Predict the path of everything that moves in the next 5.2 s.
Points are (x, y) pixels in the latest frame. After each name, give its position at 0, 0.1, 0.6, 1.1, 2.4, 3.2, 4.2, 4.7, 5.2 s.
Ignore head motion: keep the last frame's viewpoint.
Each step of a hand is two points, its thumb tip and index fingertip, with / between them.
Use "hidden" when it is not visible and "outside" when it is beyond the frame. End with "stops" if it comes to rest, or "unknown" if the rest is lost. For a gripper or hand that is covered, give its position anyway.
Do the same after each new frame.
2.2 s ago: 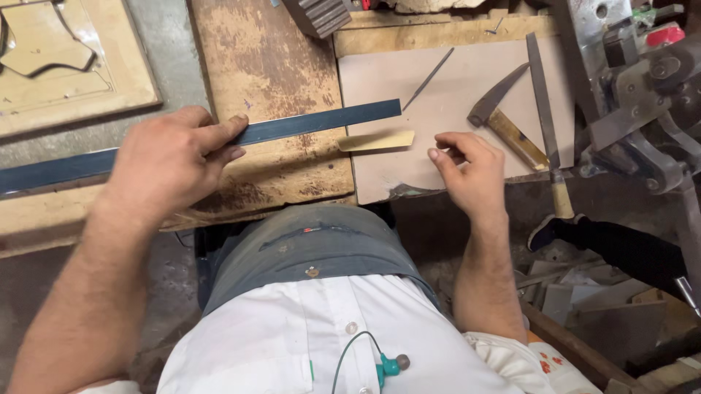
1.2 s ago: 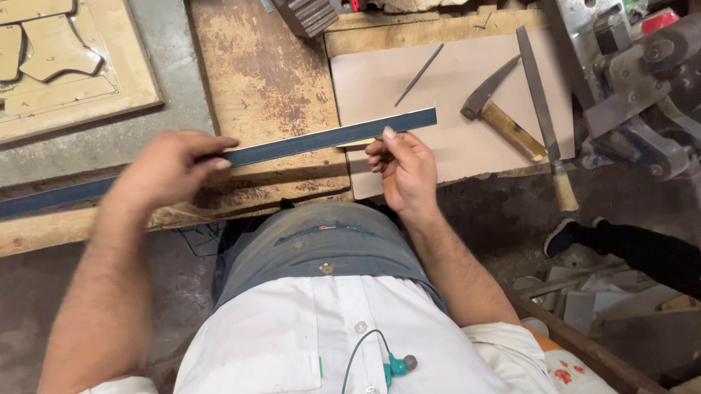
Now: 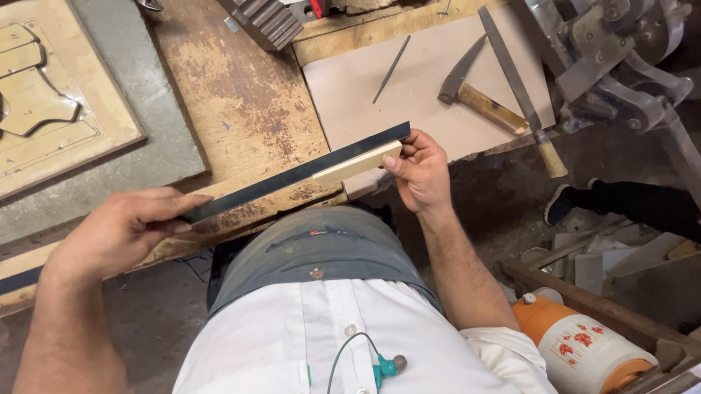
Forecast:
long blue steel strip: (197, 213) (198, 213) (193, 249) (221, 257) (248, 240) (277, 196) (306, 152) (311, 139) (293, 138)
small pale wooden block: (358, 163) (360, 163) (373, 173) (371, 178) (369, 161) (328, 149) (351, 138) (354, 135) (306, 185)
left hand: (188, 228)/(211, 198) (185, 232)/(208, 195) (175, 276)/(195, 237) (213, 277)/(224, 243) (238, 269)/(241, 233) (267, 233)/(256, 194) (301, 184)/(295, 138) (304, 171)/(293, 131) (259, 185)/(251, 167)
right hand: (386, 156)/(391, 136) (393, 155)/(395, 133) (406, 157)/(404, 132) (398, 162)/(401, 133) (420, 151)/(427, 130) (339, 192)/(347, 166) (352, 148)/(339, 123) (350, 147)/(338, 124) (321, 196)/(317, 175)

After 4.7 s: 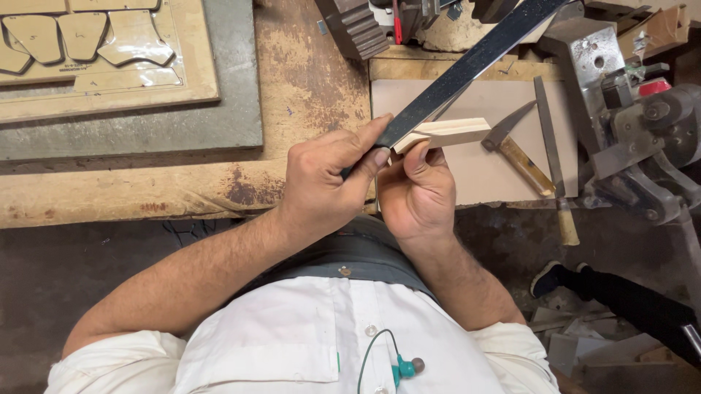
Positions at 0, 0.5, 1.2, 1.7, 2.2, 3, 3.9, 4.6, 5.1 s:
long blue steel strip: (400, 127) (372, 126) (295, 33) outside outside outside hidden hidden hidden
short blue steel strip: hidden hidden hidden hidden hidden hidden (460, 111) (310, 129) (285, 197)
small pale wooden block: (440, 132) (344, 177) (352, 179) (352, 179) (352, 179) (352, 179) (352, 179) (372, 174) (428, 166)
dark flat shear lever: hidden hidden outside outside (632, 107) outside outside stops
left hand: (382, 154)/(388, 115) (329, 158)/(326, 140) (401, 60)/(397, 53) outside outside outside (310, 169)/(306, 154) (314, 148)/(312, 132) (353, 194)/(351, 170)
right hand: (423, 146)/(416, 124) (354, 192)/(355, 172) (455, 87)/(462, 83) outside (676, 207)/(677, 204) outside (479, 109)/(479, 99) (373, 190)/(381, 171) (424, 192)/(423, 159)

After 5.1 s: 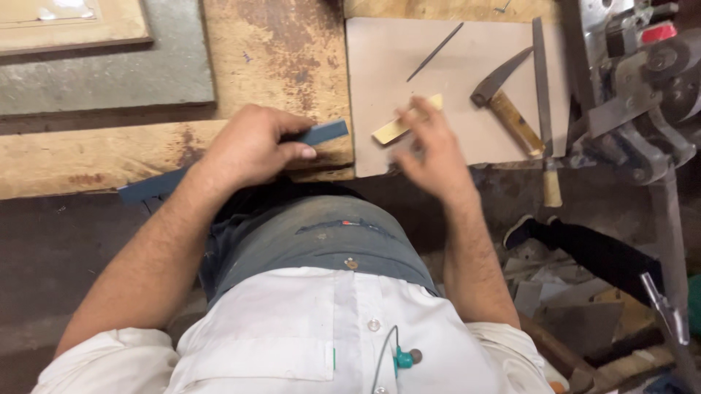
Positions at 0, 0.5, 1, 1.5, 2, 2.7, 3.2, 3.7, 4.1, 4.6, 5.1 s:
short blue steel strip: (235, 161) (246, 149) outside outside outside outside (229, 117) (246, 169) (256, 172) stops
small pale wooden block: (403, 121) (431, 103) (431, 103) (431, 103) (431, 103) (431, 103) (431, 103) (386, 132) (380, 126) (376, 131) (376, 134)
dark flat shear lever: outside outside outside outside outside (654, 123) hidden hidden hidden hidden hidden
left hand: (316, 156)/(314, 127) (338, 153)/(337, 126) (381, 11)/outside outside outside outside (342, 114)/(359, 90) (330, 184)/(341, 177) (338, 185)/(340, 173) (337, 188)/(346, 170) (336, 190)/(346, 173)
right hand: (401, 151)/(400, 113) (374, 142)/(376, 120) (461, 38)/(466, 25) outside (648, 182)/(629, 200) outside (480, 67)/(504, 25) (371, 181)/(368, 147) (365, 177)/(353, 141) (356, 184)/(366, 150) (360, 185)/(366, 154)

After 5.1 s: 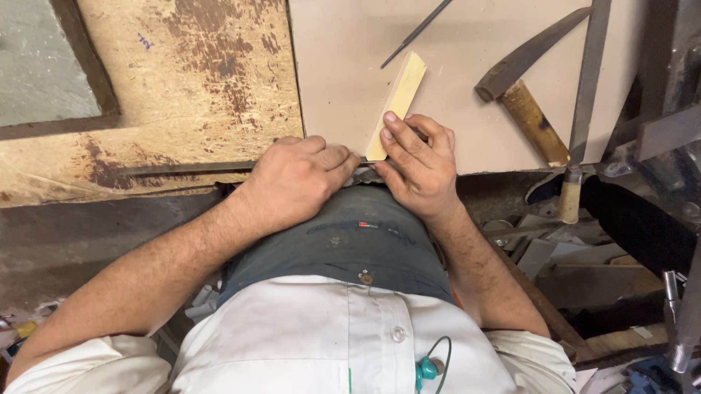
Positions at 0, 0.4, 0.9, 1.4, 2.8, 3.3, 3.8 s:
small pale wooden block: (396, 105) (396, 108) (397, 103) (350, 92) stops
steel bending machine lever: (692, 306) (692, 306) (692, 306) (692, 306) (649, 267) (652, 264) (656, 262)
left hand: (340, 182)/(354, 158) (344, 182)/(358, 161) (349, 176)/(359, 159) (437, 75)/(477, 63) outside outside outside
right hand: (374, 165)/(383, 130) (374, 167)/(383, 133) (375, 165)/(386, 131) (638, 189)/(673, 187) (624, 248)/(629, 264) (638, 264)/(636, 263) (637, 260)/(638, 257)

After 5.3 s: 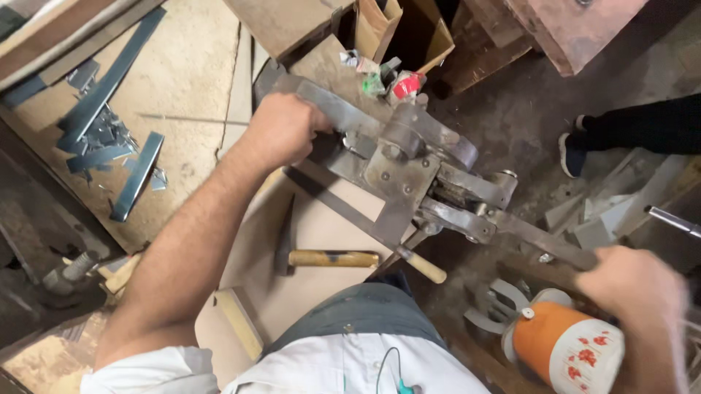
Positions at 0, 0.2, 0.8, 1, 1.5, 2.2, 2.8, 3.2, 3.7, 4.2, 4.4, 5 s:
short blue steel strip: (239, 124) (240, 131) (243, 136) (237, 123) (201, 338) (172, 381) (199, 377) (193, 360) (211, 243) (229, 124) (237, 75) (243, 62)
small pale wooden block: (240, 324) (240, 324) (240, 324) (240, 324) (240, 324) (244, 371) (265, 362) (223, 358) stops
steel bending machine lever: (597, 263) (588, 269) (594, 264) (586, 267) (599, 299) (599, 299) (599, 299) (599, 299) (599, 299) (617, 293) (610, 282) (597, 272)
left hand: (307, 142)/(326, 136) (310, 142)/(326, 136) (311, 142)/(330, 133) (309, 134)/(328, 130) (258, 337)/(291, 320) (237, 380)/(238, 365) (262, 380)/(263, 370) outside/(257, 383) (262, 192)/(282, 189) (273, 134)/(281, 131) (279, 130)/(287, 126) (285, 125)/(295, 120)
right hand: (581, 284)/(593, 267) (575, 280)/(585, 267) (573, 278)/(582, 267) (563, 276)/(570, 262) (397, 323)/(404, 308) (277, 380)/(255, 358) (307, 352)/(278, 343) outside/(298, 387) (442, 270)/(474, 244) (548, 265)/(574, 261) (558, 270)/(577, 254) (527, 255)/(563, 259)

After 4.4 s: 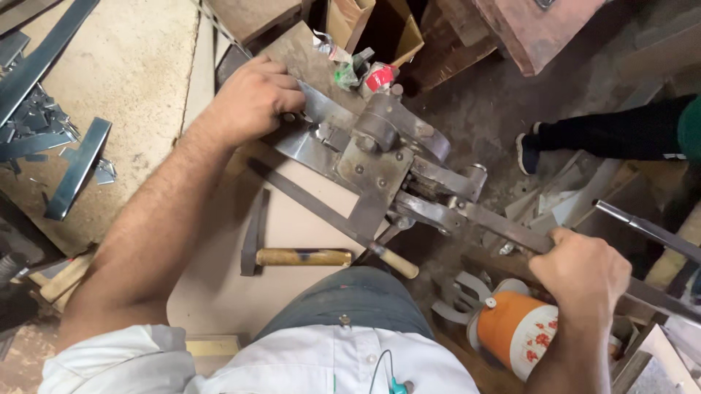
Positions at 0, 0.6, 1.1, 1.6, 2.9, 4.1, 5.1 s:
short blue steel strip: (243, 51) (250, 40) (237, 98) (133, 384) (175, 356) outside outside
small pale wooden block: (210, 346) (210, 346) (210, 346) (210, 346) (257, 329) outside outside
wooden-handled hammer: (287, 257) (287, 257) (287, 257) (287, 257) (287, 257) (257, 269) (158, 284)
steel bending machine lever: (575, 258) (563, 252) (561, 254) (556, 251) stops
left hand: (281, 111)/(289, 106) (286, 107)/(297, 102) (320, 151)/(326, 144) (240, 344)/(231, 329) (240, 353)/(242, 339) outside outside
right hand: (530, 253)/(545, 239) (503, 240)/(532, 245) (493, 234)/(523, 223) (325, 318)/(325, 297) (287, 334)/(262, 317) (207, 283)/(219, 293) (121, 307)/(116, 297)

